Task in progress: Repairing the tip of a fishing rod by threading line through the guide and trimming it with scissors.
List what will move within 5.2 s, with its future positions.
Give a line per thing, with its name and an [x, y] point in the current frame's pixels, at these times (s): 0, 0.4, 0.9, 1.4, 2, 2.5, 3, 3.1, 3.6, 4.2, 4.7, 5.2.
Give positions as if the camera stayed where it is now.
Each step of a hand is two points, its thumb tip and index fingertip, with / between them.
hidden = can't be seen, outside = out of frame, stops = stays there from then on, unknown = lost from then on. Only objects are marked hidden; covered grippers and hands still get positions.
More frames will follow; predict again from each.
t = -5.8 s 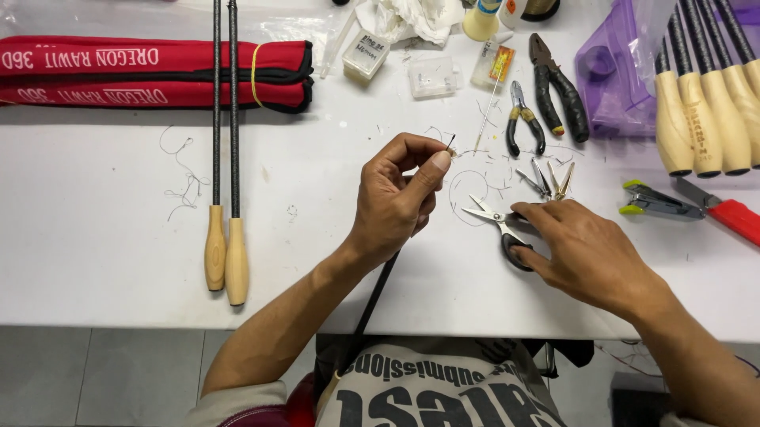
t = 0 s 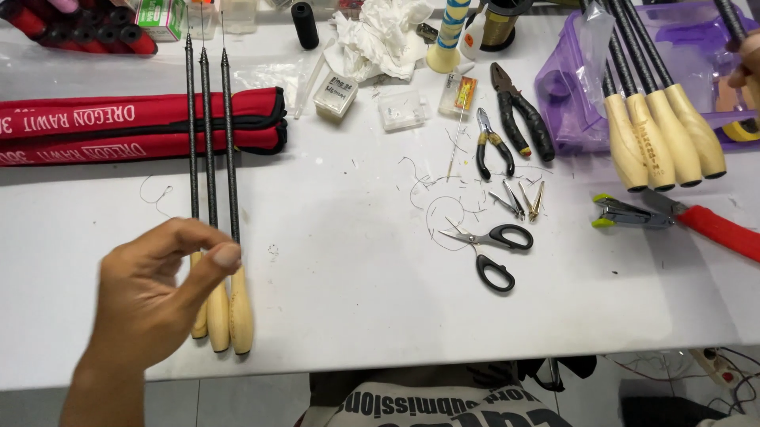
black fishing rod with wooden handle: [734, 26] [574, 96] [389, 176] [336, 239] [352, 283] [352, 296] stops
left hand: [233, 256]/[234, 255] [344, 59]/[365, 80] [308, 48]/[327, 46] [361, 88]/[382, 92] [385, 166]/[407, 161] [386, 189]/[405, 178] [391, 191]/[412, 188] [392, 191]/[412, 189] [394, 191]/[415, 191] [396, 194]/[416, 194] [390, 191]/[409, 188] [387, 195]/[404, 183]
right hand: [736, 44]/[728, 55] [644, 158]/[606, 149] [440, 250]/[420, 248] [349, 336]/[344, 328] [482, 248]/[483, 236] [467, 222]/[462, 215] [464, 213]/[466, 209] [463, 221]/[463, 216] [449, 227]/[455, 227] [520, 146]/[517, 150] [368, 410]/[360, 409] unknown

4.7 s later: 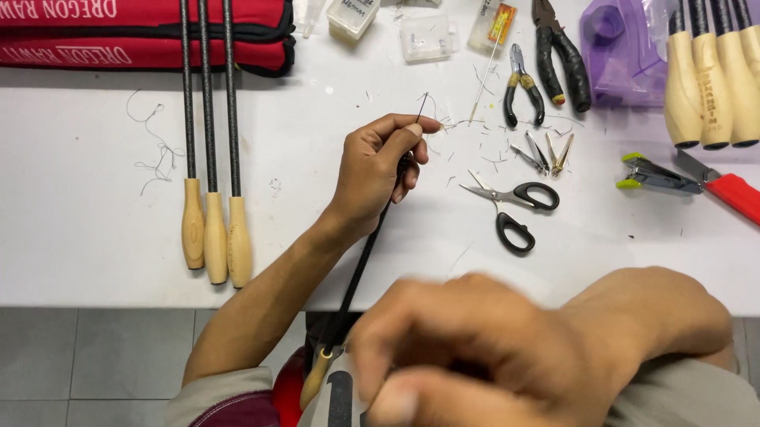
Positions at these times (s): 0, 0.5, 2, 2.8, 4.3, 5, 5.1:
black fishing rod with wooden handle: [370, 242] [369, 243] [373, 288] [367, 306] [377, 296] [381, 288] [381, 288]
thin dark piece of line: hidden hidden [494, 149] [502, 166] [492, 174] [503, 160] [503, 159]
left hand: [416, 129]/[437, 129] [413, 134]/[433, 122] [459, 169]/[471, 161] [465, 182]/[468, 149] [460, 181]/[474, 153] stops

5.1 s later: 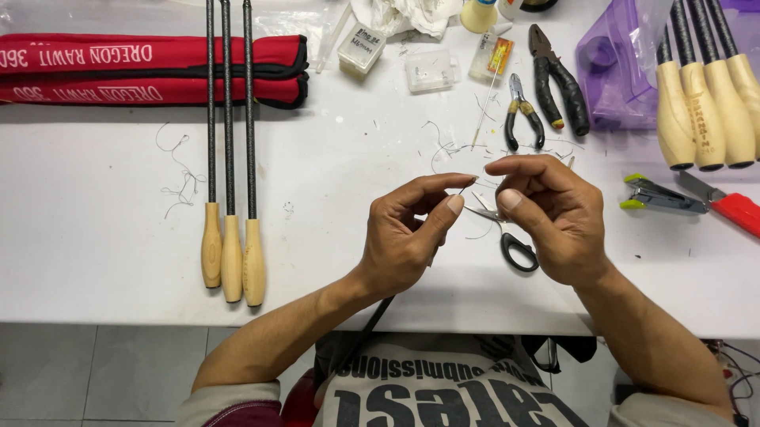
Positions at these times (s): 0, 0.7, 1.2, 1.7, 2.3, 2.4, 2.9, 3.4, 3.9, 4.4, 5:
thin dark piece of line: [487, 184] [479, 193] [483, 196] [487, 193] [484, 186] [485, 191] [485, 197] [478, 197] [480, 191] [480, 183] [478, 178]
left hand: [457, 201]/[469, 181] [455, 202]/[472, 180] [458, 206]/[476, 185] [468, 211]/[485, 189] [477, 184]/[490, 198] [477, 182]/[489, 197] [471, 181]/[481, 198] [462, 183]/[472, 180] [461, 204]/[459, 180] [451, 190]/[461, 187] [437, 184]/[455, 184]
right hand: [503, 193]/[490, 166] [492, 201]/[473, 173] [497, 195]/[482, 181] [492, 190]/[491, 180] [491, 187]/[492, 186] [495, 187]/[493, 191] [499, 199]/[490, 203] [488, 199]/[478, 203] [495, 196]/[486, 199] [500, 191]/[494, 195] [503, 186]/[500, 191]

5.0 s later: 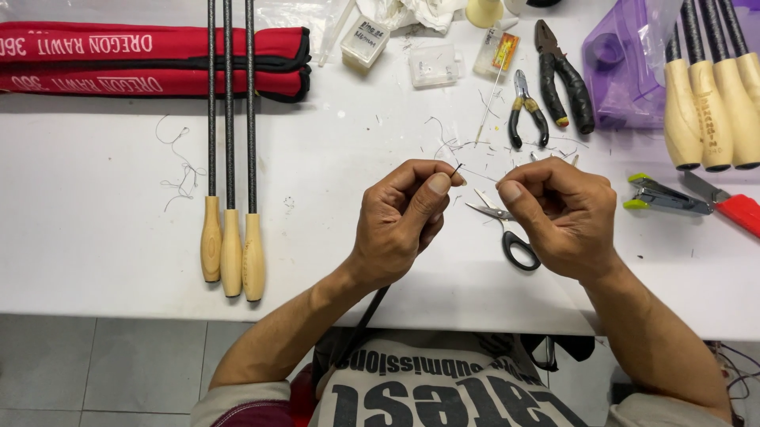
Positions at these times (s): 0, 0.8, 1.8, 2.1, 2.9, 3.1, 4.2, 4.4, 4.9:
gold nail clipper: [572, 160] [572, 160] [572, 160] [572, 160] [572, 160] [572, 160] [554, 168] [533, 173] [476, 195]
left hand: [439, 180]/[457, 180] [434, 176]/[453, 181] [435, 181]/[462, 189] [432, 181]/[462, 188] [439, 177]/[438, 183] [438, 178]/[437, 182] [445, 182]/[443, 187] [450, 184]/[446, 190] [462, 189]/[459, 195]
right hand: [506, 182]/[502, 188] [506, 183]/[502, 189] [505, 183]/[501, 189] [506, 185]/[500, 189] [534, 168]/[535, 156] [560, 162]/[579, 154] [544, 155]/[560, 169] [532, 158]/[539, 162] [507, 209]/[551, 168]

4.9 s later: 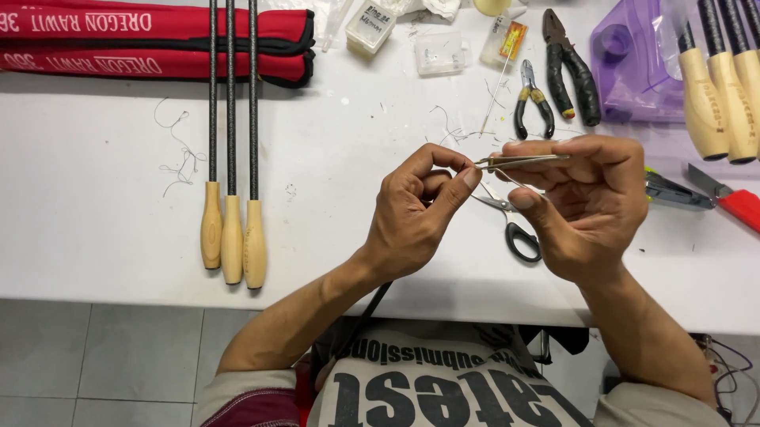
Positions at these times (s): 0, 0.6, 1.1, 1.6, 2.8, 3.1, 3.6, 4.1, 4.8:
right hand: [521, 196]/[567, 154] [511, 201]/[560, 161] [513, 201]/[563, 164] [509, 201]/[560, 166] [513, 199]/[564, 166] [510, 202]/[558, 165] stops

